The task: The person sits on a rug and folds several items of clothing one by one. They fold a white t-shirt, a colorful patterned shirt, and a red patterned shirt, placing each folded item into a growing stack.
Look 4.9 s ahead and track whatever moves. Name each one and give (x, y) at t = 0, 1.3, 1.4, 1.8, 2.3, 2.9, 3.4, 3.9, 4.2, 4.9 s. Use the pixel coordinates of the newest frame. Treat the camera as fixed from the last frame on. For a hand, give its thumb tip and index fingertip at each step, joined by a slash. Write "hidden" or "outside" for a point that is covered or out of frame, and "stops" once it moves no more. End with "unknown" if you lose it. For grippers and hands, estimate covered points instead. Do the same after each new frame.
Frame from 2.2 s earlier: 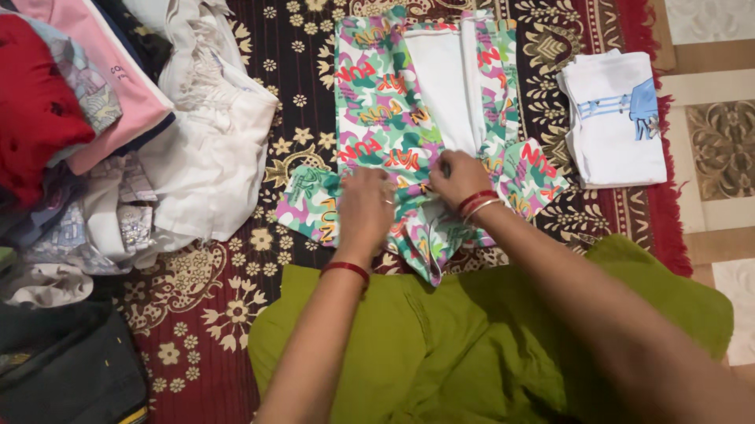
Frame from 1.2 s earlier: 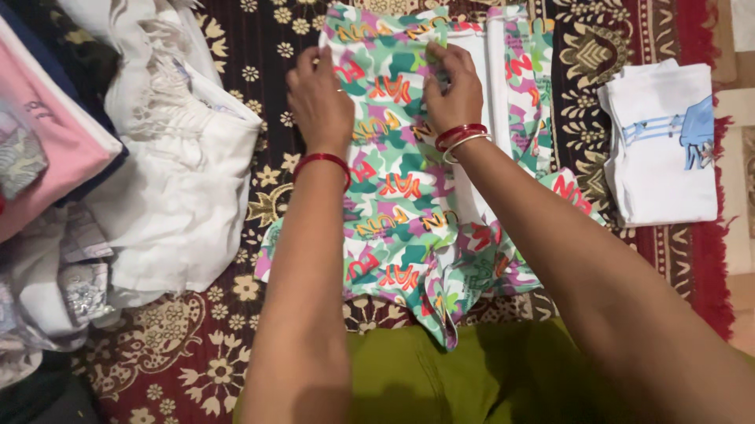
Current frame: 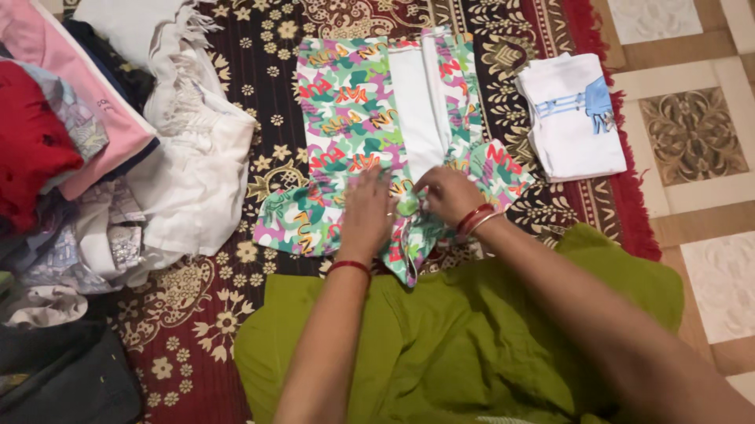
colorful patterned shirt: (392, 151) (399, 151) (394, 150) (388, 152) (381, 153) (382, 159) (385, 160) (392, 150) (398, 139) (391, 134)
left hand: (395, 198)/(385, 173) (427, 212)/(423, 195) (417, 218)/(408, 200) (411, 226)/(383, 206) (402, 226)/(397, 233) (398, 251)/(390, 251) (389, 220)/(364, 206) (421, 157)/(409, 125) (431, 103)/(416, 69) (445, 80)/(429, 38)
right hand: (430, 193)/(418, 192) (414, 124)/(408, 89) (390, 148)/(372, 110) (412, 151)/(412, 131) (490, 173)/(509, 154) (469, 193)/(464, 184) (445, 225)/(440, 221) (457, 104)/(458, 98) (451, 42)/(453, 18) (450, 28)/(454, 9)

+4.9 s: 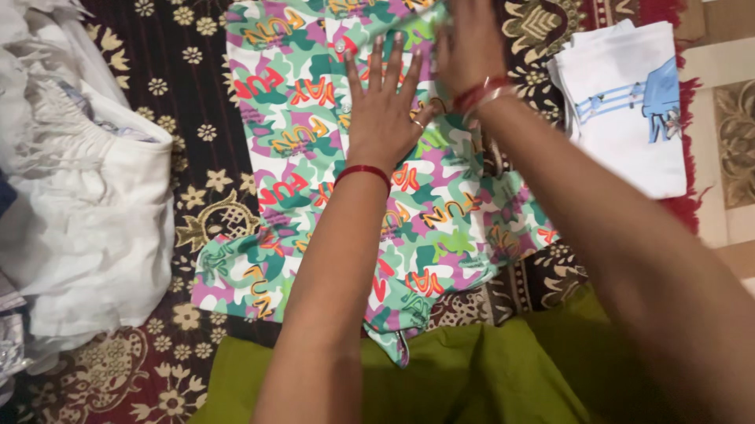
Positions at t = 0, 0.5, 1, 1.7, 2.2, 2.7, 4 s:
colorful patterned shirt: (372, 165) (369, 170) (373, 175) (354, 185) (333, 176) (327, 177) (340, 152)
left hand: (439, 103)/(418, 46) (475, 198)/(472, 140) (465, 232)/(465, 186) (466, 265)/(402, 185) (264, 258)/(255, 238) (241, 264)/(216, 249) (353, 165)/(350, 143)
right hand: (446, 32)/(451, 8) (478, 161)/(491, 157) (506, 205)/(510, 173) (416, 197)/(419, 181) (269, 253)/(265, 229) (325, 244)/(331, 236) (354, 69)/(376, 39)

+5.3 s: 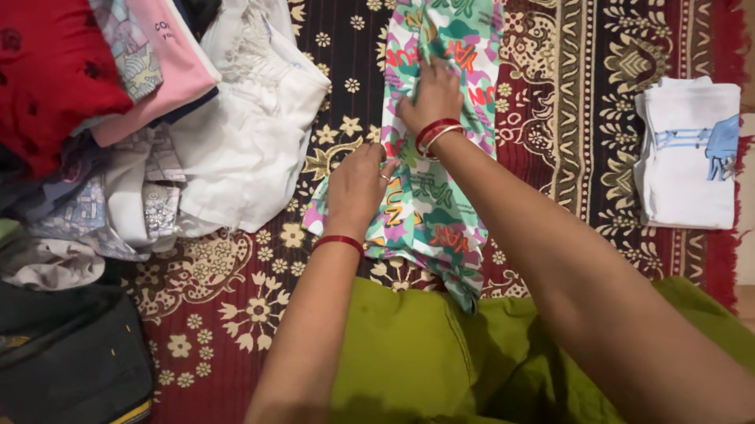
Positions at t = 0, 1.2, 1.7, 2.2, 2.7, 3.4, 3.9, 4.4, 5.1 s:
colorful patterned shirt: (436, 141) (433, 161) (437, 167) (440, 167) (439, 165) (445, 160) (450, 159) (454, 155) (457, 157)
left hand: (395, 163)/(378, 159) (427, 269)/(433, 254) (412, 262)/(420, 247) (344, 244)/(322, 223) (346, 234)/(311, 219) (433, 202)/(439, 222) (439, 230)/(426, 215) (433, 198)/(409, 172) (429, 256)/(454, 215)
right hand: (404, 99)/(425, 59) (467, 279)/(469, 253) (467, 303)/(459, 277) (447, 286)/(437, 268) (484, 299)/(450, 263) (468, 254)/(471, 221) (488, 214)/(491, 198) (492, 216)/(514, 177) (482, 236)/(469, 205)

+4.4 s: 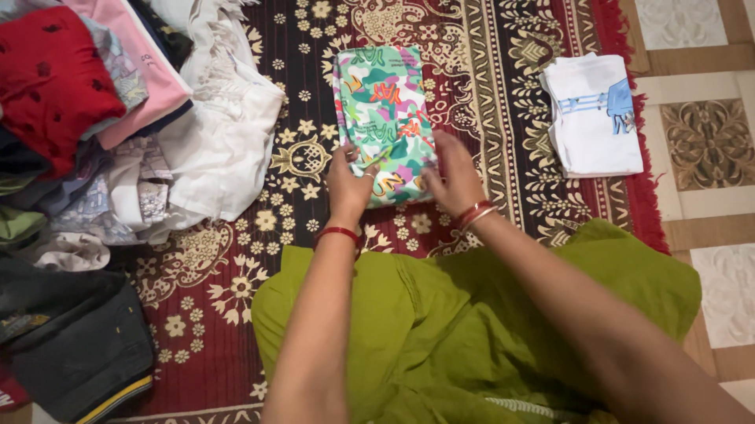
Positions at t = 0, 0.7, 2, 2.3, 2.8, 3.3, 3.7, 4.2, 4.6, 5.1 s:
colorful patterned shirt: (385, 125) (387, 126) (389, 162) (394, 162) (392, 163) (391, 159) (407, 169) (575, 114) (585, 124) (590, 122)
left hand: (376, 165)/(353, 146) (380, 213)/(393, 173) (394, 173)/(394, 128) (394, 170)/(383, 136) (393, 171)/(382, 138) (386, 173)/(347, 147) (386, 169)/(344, 157) (545, 142)/(547, 92) (551, 177)/(551, 136) (554, 174)/(554, 145)
right hand: (426, 171)/(436, 135) (423, 191)/(407, 166) (412, 160)/(408, 119) (397, 162)/(395, 126) (395, 161)/(395, 124) (415, 152)/(430, 123) (437, 165)/(437, 167) (619, 117)/(618, 114) (596, 152)/(610, 115) (578, 162)/(581, 133)

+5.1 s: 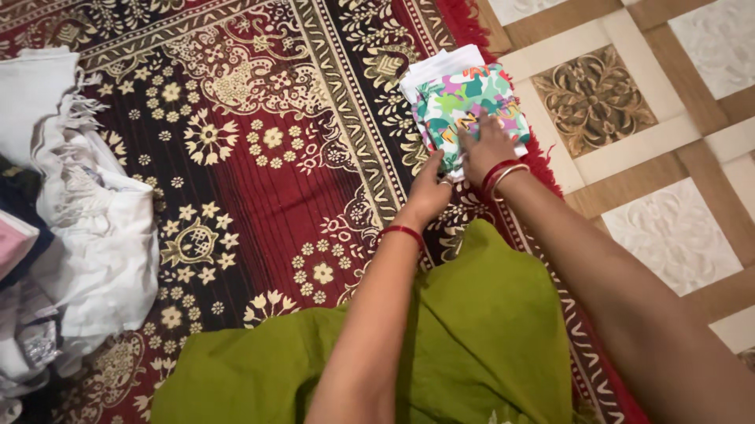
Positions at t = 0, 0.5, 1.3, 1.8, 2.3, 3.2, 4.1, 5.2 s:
red patterned shirt: outside outside outside outside outside outside outside (271, 241)
left hand: (449, 177)/(441, 149) (389, 196)/(385, 170) (154, 268)/(140, 245) (13, 291)/outside (13, 288)/outside (31, 281)/(4, 274) (5, 310)/outside (290, 284)/(245, 278)
right hand: (468, 158)/(462, 128) (393, 205)/(386, 175) (175, 284)/(139, 243) (31, 315)/outside (24, 325)/outside (69, 322)/(5, 297) (32, 302)/(8, 284) (315, 310)/(299, 296)

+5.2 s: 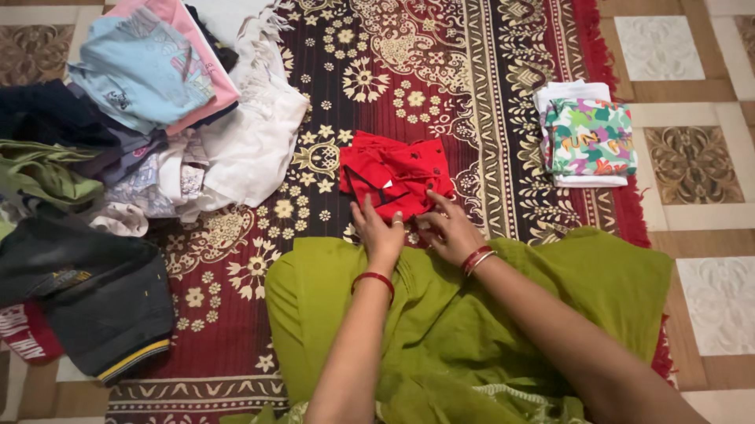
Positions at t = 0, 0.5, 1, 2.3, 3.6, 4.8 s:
red patterned shirt: (395, 175) (398, 175) (419, 164) (437, 181) (433, 203) (440, 146)
left hand: (399, 215)/(365, 195) (402, 219)/(385, 202) (424, 186)/(421, 152) (369, 204)/(362, 206) (416, 220)/(407, 222) (380, 112)/(386, 108)
right hand: (426, 237)/(420, 219) (432, 237)/(420, 216) (468, 179)/(482, 165) (447, 220)/(449, 212) (457, 209)/(464, 216) (497, 103)/(493, 95)

